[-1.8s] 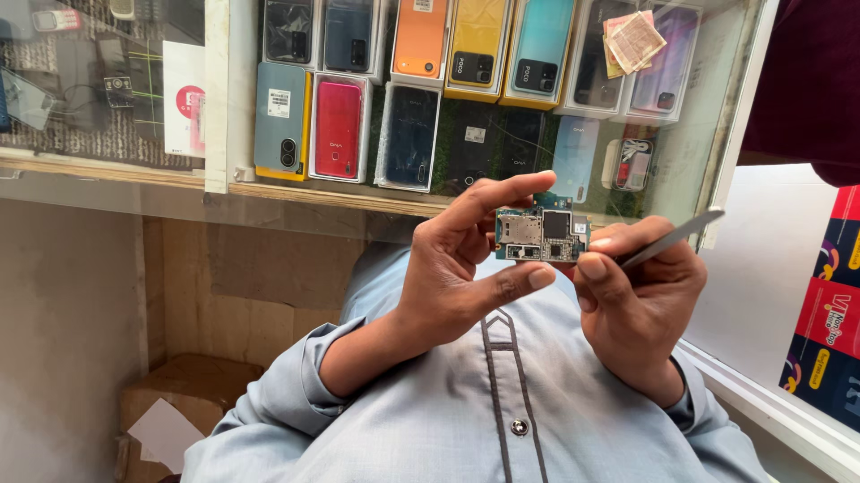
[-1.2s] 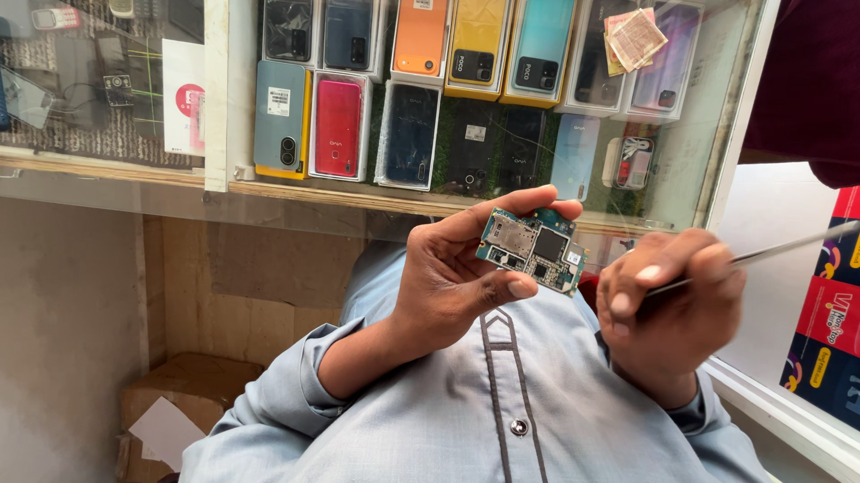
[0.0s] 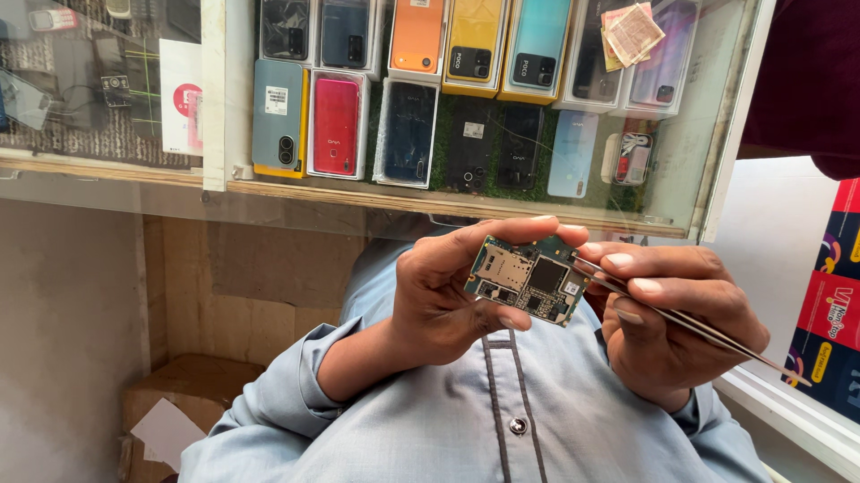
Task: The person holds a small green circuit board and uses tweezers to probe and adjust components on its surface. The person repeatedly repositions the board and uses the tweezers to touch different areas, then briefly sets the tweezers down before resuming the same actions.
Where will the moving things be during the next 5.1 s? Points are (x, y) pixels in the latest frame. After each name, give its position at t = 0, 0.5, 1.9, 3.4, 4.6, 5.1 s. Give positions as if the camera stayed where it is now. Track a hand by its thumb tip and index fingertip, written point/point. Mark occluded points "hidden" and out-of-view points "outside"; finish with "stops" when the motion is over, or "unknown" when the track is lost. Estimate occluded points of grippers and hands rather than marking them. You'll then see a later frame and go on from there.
small green circuit board: (529, 279) (531, 277) (529, 266) (530, 250) (528, 299) (532, 313)
metal tweezers: (688, 321) (688, 315) (684, 314) (674, 307) (696, 333) (694, 343)
left hand: (529, 325)/(538, 226) (533, 322)/(538, 225) (530, 303)/(533, 225) (521, 275)/(535, 203) (517, 336)/(545, 238) (526, 354)/(548, 247)
right hand: (630, 303)/(642, 278) (629, 295)/(641, 271) (624, 286)/(637, 267) (622, 281)/(635, 263) (667, 300)/(683, 280) (637, 318)/(661, 286)

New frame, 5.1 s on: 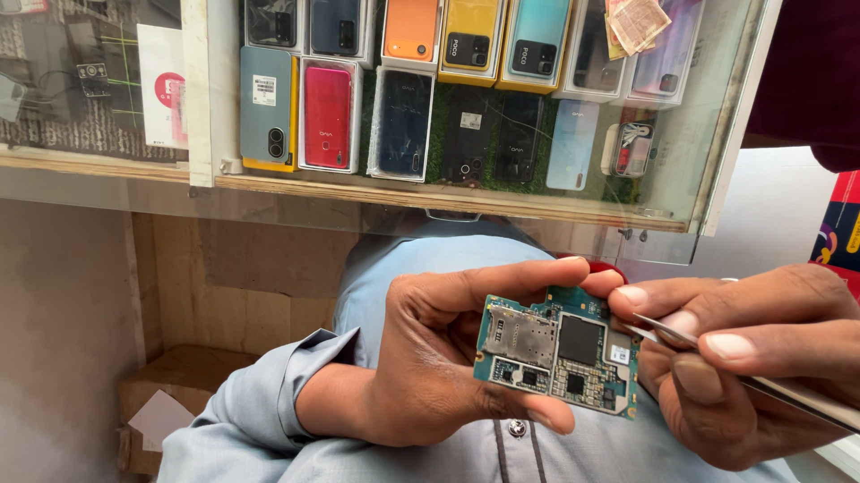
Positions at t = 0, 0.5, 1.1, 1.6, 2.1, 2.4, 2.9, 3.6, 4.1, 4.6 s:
metal tweezers: (766, 384) (760, 394) (760, 388) (755, 399) (752, 407) (756, 412) stops
right hand: (686, 344)/(723, 311) (677, 343)/(708, 327) (669, 342)/(714, 320) (670, 352)/(713, 328) (664, 361)/(705, 339) (667, 363)/(705, 344) (662, 367)/(706, 348) (660, 366)/(700, 345) (657, 371)/(694, 343) (650, 378)/(694, 345)

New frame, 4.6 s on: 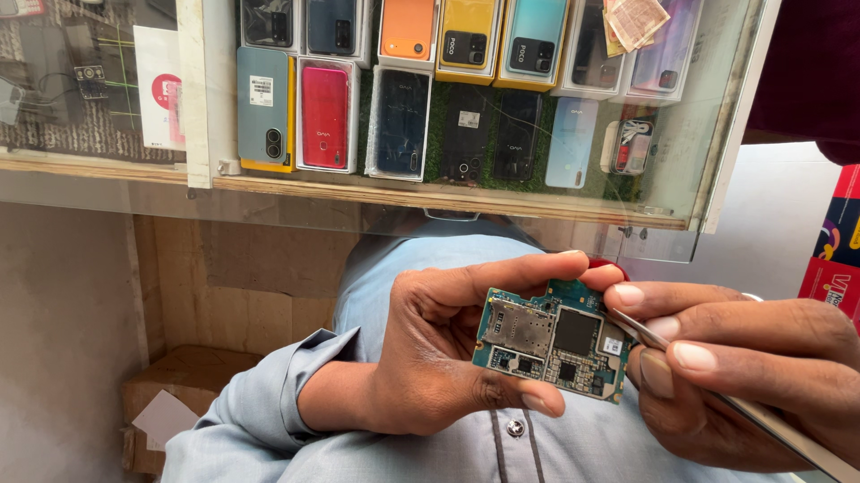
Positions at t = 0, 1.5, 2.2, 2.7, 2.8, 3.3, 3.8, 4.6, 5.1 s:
metal tweezers: (736, 401) (735, 398) (734, 398) (735, 399) (735, 399) (736, 400) (735, 404) (741, 404) (754, 411)
right hand: (640, 367)/(681, 334) (645, 362)/(682, 331) (642, 364)/(682, 331) (645, 356)/(687, 329) (647, 358)/(688, 329) (651, 359)/(689, 332) (651, 362)/(690, 336) (653, 359)/(695, 335) (662, 356)/(707, 335)

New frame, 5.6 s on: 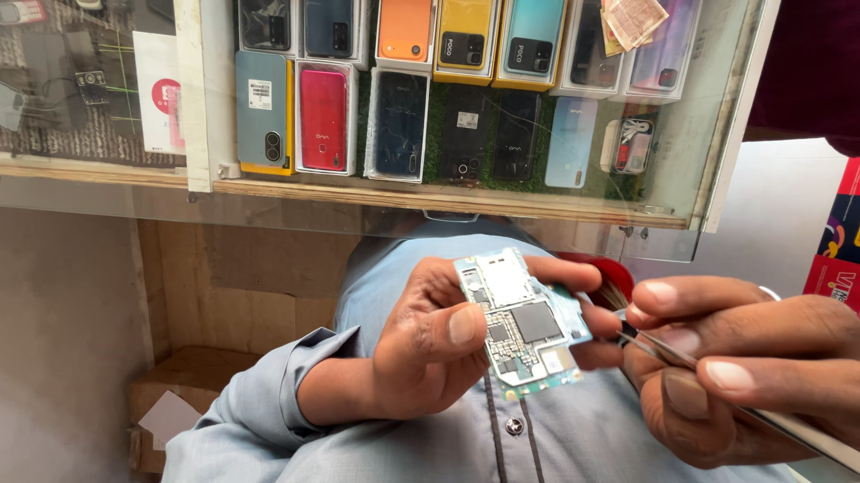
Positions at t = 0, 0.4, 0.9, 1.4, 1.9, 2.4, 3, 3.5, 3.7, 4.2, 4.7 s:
metal tweezers: (746, 400) (730, 410) (728, 406) (728, 406) (723, 407) (719, 399) stops
left hand: (479, 306)/(577, 282) (478, 302)/(586, 301) (483, 289)/(585, 296) (484, 302)/(582, 301) (478, 309)/(575, 301) (477, 306)/(578, 299) (475, 303)/(575, 296) stops
right hand: (629, 360)/(715, 328) (635, 397)/(692, 377) (635, 382)/(677, 371) (637, 408)/(684, 384) (628, 405)/(671, 376) (626, 376)/(674, 366) (622, 364)/(670, 359) (620, 362)/(665, 361) (620, 365)/(662, 361) (619, 364)/(664, 357) (624, 356)/(663, 353)

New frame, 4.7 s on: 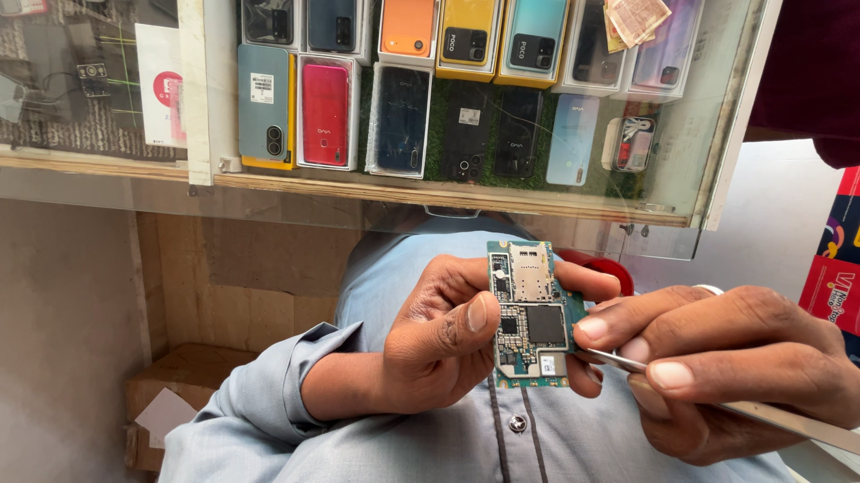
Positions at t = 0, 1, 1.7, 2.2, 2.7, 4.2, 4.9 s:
metal tweezers: (722, 400) (725, 397) (737, 396) (738, 397) (738, 398) (740, 400) (759, 401)
right hand: (628, 360)/(670, 359) (630, 359)/(672, 357) (635, 362)/(676, 359) (633, 365)/(678, 360) (636, 363)/(678, 360) (634, 351)/(679, 354) (630, 344)/(658, 338)

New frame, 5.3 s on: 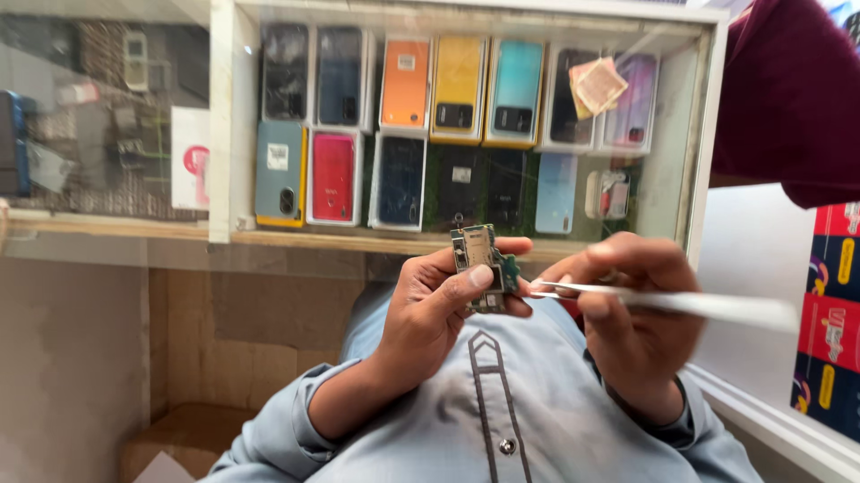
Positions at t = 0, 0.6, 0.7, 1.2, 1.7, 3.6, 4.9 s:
small green circuit board: (484, 268) (466, 229) (462, 231) (464, 229) (470, 239) (560, 355) (452, 285)
metal tweezers: (658, 299) (530, 231) (524, 221) (521, 177) (521, 177) (521, 177) (507, 264)
folded banknotes: (597, 87) (597, 87) (597, 87) (618, 78) (612, 130) hidden hidden
left hand: (481, 269)/(520, 244) (471, 236)/(480, 217) (467, 234)/(476, 218) (470, 230)/(480, 216) (477, 237)/(488, 223) (551, 346)/(581, 339) (448, 284)/(454, 278)
right hand: (594, 290)/(603, 252) (509, 223)/(522, 201) (503, 216)/(519, 199) (604, 79)/(661, 29) (584, 136)/(594, 118) unknown

